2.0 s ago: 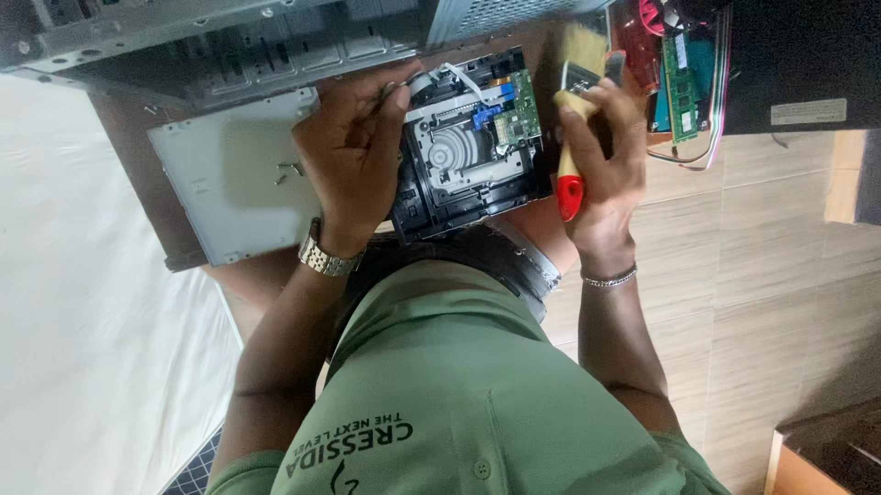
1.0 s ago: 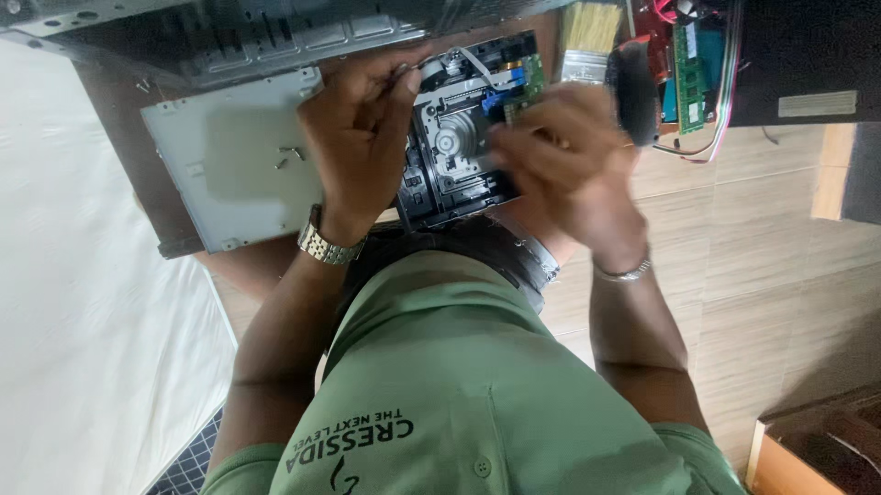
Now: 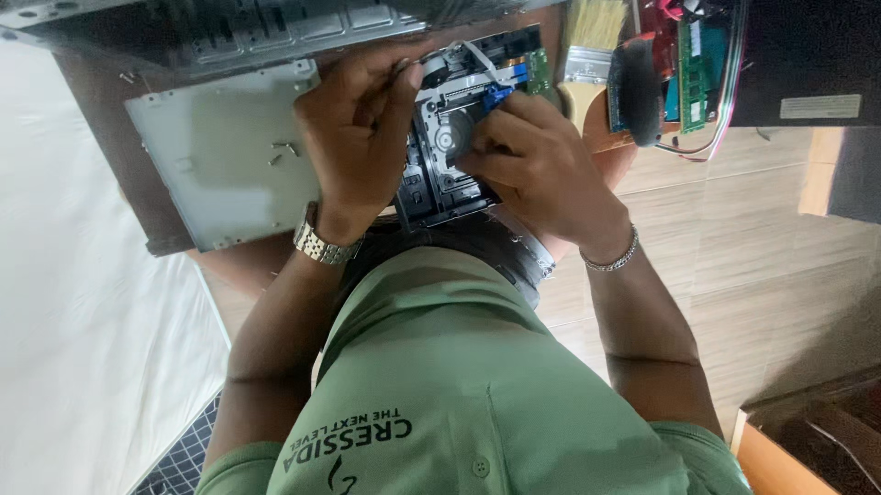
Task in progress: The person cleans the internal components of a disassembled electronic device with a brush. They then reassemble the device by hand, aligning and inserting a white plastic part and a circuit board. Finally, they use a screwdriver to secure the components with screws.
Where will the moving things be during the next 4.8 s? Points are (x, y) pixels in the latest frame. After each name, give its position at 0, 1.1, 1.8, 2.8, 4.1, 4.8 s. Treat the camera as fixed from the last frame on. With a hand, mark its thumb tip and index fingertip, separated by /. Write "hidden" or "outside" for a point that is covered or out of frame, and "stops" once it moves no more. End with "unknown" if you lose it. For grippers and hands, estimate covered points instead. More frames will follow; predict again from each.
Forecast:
left hand: (417, 68)/(419, 51) (418, 69)/(423, 46) (421, 69)/(425, 47) (428, 73)/(431, 53) stops
right hand: (456, 156)/(461, 165) (456, 154)/(471, 157) (489, 132)/(497, 147) (575, 155)/(589, 129) (465, 152)/(466, 158) (498, 143)/(491, 163)

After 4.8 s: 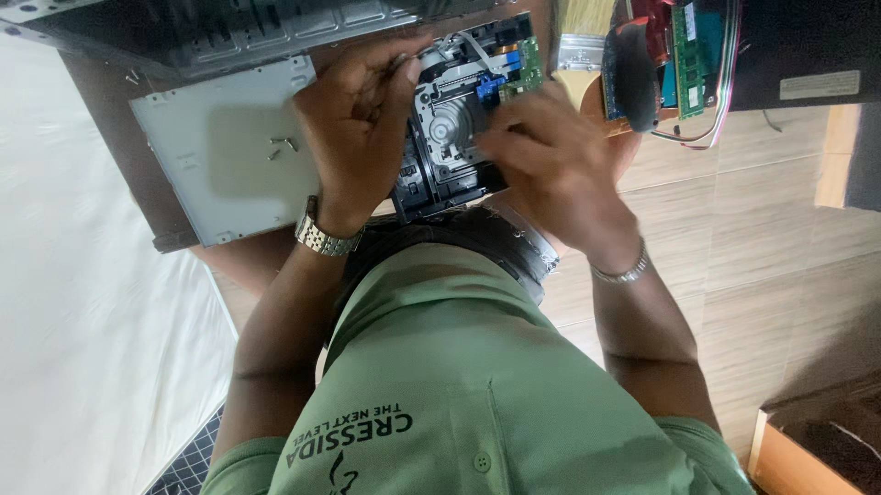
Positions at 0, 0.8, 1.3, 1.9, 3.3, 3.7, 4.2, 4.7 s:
wooden paintbrush with red tip: (578, 74) (589, 82) (637, 152) (505, 166) (486, 162) (500, 140) (585, 126) (539, 106)
spindle motor on pale bracket with ribbon cable: (429, 58) (430, 41) (430, 35) (423, 39) (430, 43) (424, 44) stops
left hand: (412, 61)/(421, 40) (413, 44)/(415, 23) (412, 35)/(413, 13) (405, 45)/(408, 21) stops
right hand: (488, 129)/(482, 148) (571, 164)/(582, 142) (685, 174)/(672, 144) (483, 149)/(471, 152) (459, 165)/(449, 149) (488, 138)/(480, 136) (528, 103)/(542, 117) (467, 125)/(489, 143)

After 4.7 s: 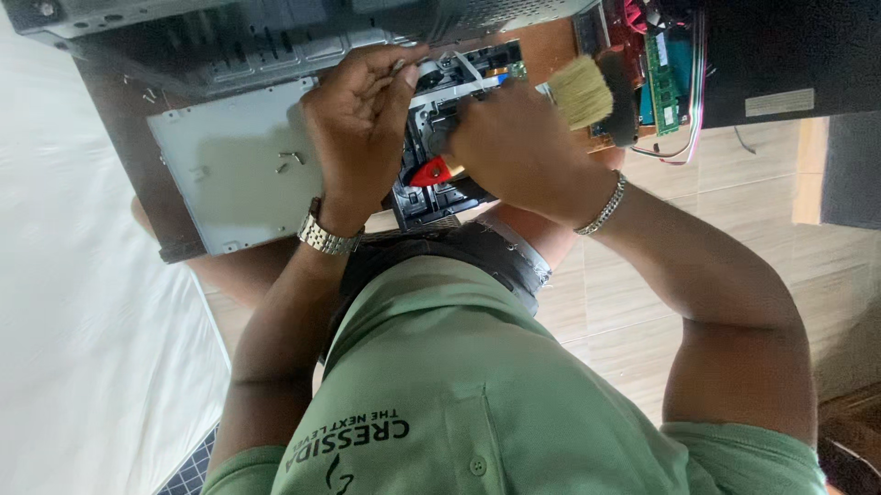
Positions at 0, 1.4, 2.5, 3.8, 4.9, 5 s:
wooden paintbrush with red tip: (530, 124) (704, 161) (541, 127) (547, 206) (617, 115) (561, 109)
spindle motor on pale bracket with ribbon cable: (425, 67) (429, 68) (417, 67) (416, 49) (420, 53) (425, 56)
left hand: (414, 68)/(415, 50) (413, 72)/(416, 53) (402, 68)/(404, 49) (401, 55)/(399, 40) (401, 60)/(407, 40) (407, 62)/(411, 40)
right hand: (465, 141)/(484, 157) (635, 129)/(622, 116) (481, 118)/(481, 68) (518, 235)/(512, 204) (576, 101)/(571, 114) (544, 112)/(550, 85)

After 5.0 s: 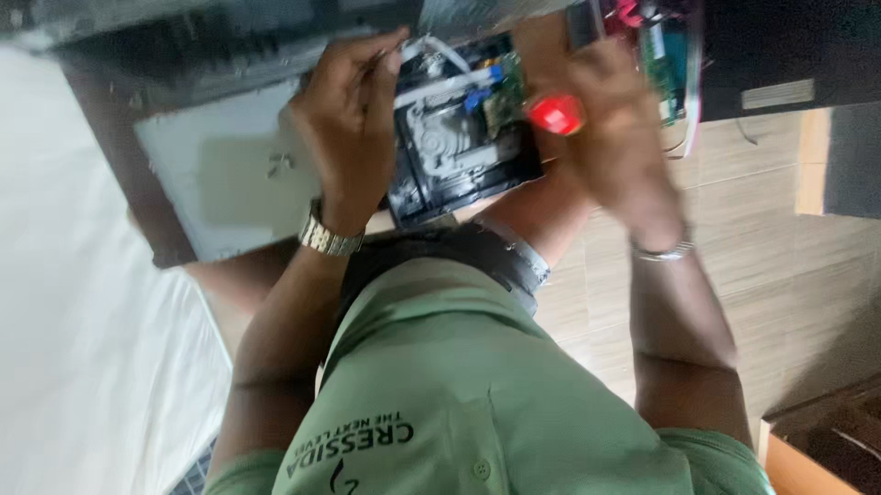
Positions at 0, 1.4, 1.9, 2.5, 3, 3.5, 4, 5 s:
wooden paintbrush with red tip: (553, 103) (565, 187) (589, 217) (571, 166) (569, 158) (584, 154) (577, 166) (692, 195)
open black optical drive: (458, 129) (455, 131) (500, 141) (502, 145) (494, 133) (506, 129) (500, 135) (512, 135)
spindle motor on pale bracket with ribbon cable: (410, 51) (477, 86) (484, 114) (494, 108) (467, 115) (473, 111) (474, 115) (474, 128)
left hand: (391, 58)/(396, 35) (480, 74)/(483, 81) (498, 82)/(497, 87) (496, 73)/(495, 75) (473, 86)/(480, 82) (479, 79)/(480, 79) (477, 83)/(479, 82) (475, 152)/(478, 141)
right hand: (536, 106)/(541, 79) (487, 145)/(514, 159) (551, 186)/(531, 179) (485, 142)/(529, 157) (518, 121)/(538, 121) (499, 141)/(530, 145) (494, 156)/(513, 163) (672, 194)/(637, 183)

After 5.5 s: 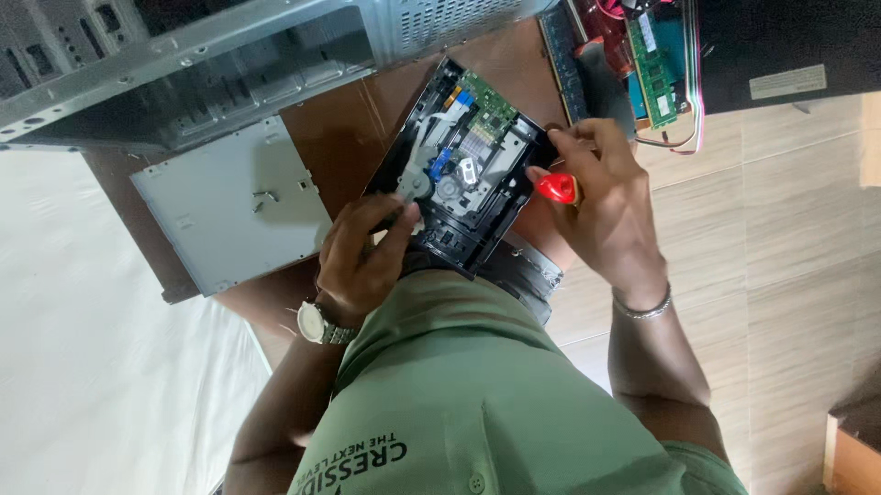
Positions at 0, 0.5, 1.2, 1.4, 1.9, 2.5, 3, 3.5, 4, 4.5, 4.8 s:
wooden paintbrush with red tip: (564, 182) (577, 212) (521, 117) (514, 110) stops
open black optical drive: (457, 168) (435, 174) (441, 173) (437, 173) (418, 170) (409, 165) (416, 164) (405, 168) (402, 170) stops
spindle motor on pale bracket with ribbon cable: (414, 184) (388, 149) (421, 213) (407, 210) (381, 197) (389, 198) (388, 189) (369, 191) (377, 180) (404, 197) (407, 197)
left hand: (414, 209)/(397, 205) (388, 170)/(376, 164) (413, 232)/(422, 228) (406, 233)/(408, 229) (370, 217)/(375, 219) (379, 220)/(387, 222) (381, 208)/(381, 211) (357, 210)/(355, 218) (368, 202)/(370, 202) (400, 224)/(407, 225) (402, 237)/(415, 231)
right hand: (531, 171)/(550, 134) (546, 189)/(543, 178) (529, 159)/(539, 146) (522, 158)/(528, 135) (503, 190)/(521, 152) (490, 163)/(491, 147) (491, 159)/(494, 145) (402, 197)/(431, 161) (421, 179)/(430, 175) (416, 204)/(409, 187) (422, 207)/(412, 179)

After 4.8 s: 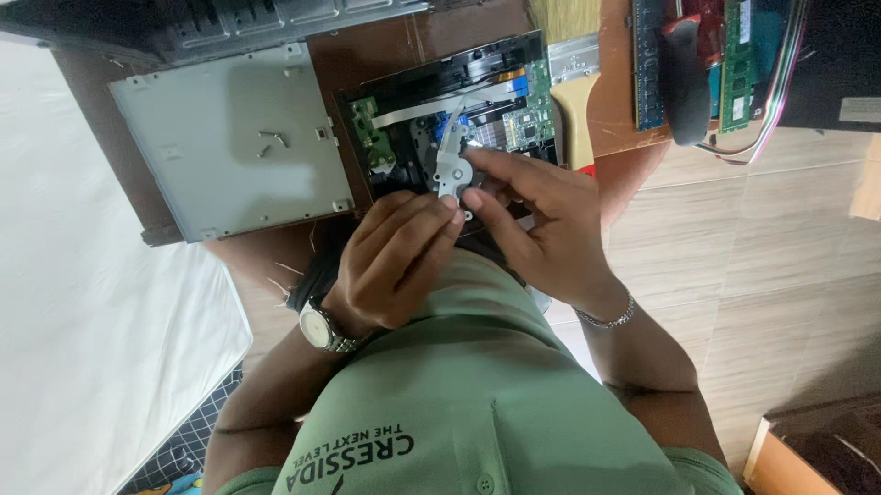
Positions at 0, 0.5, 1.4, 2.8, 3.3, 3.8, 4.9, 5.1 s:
spindle motor on pale bracket with ribbon cable: (454, 173) (464, 184) (498, 159) (452, 163) (447, 147) stops
left hand: (451, 224)/(466, 218) (455, 253)/(464, 231) (460, 224)/(430, 160) (452, 193)/(448, 124) (445, 179)/(437, 107) stops
right hand: (472, 190)/(467, 155) (475, 247)/(479, 157) (497, 219)/(520, 144) unknown

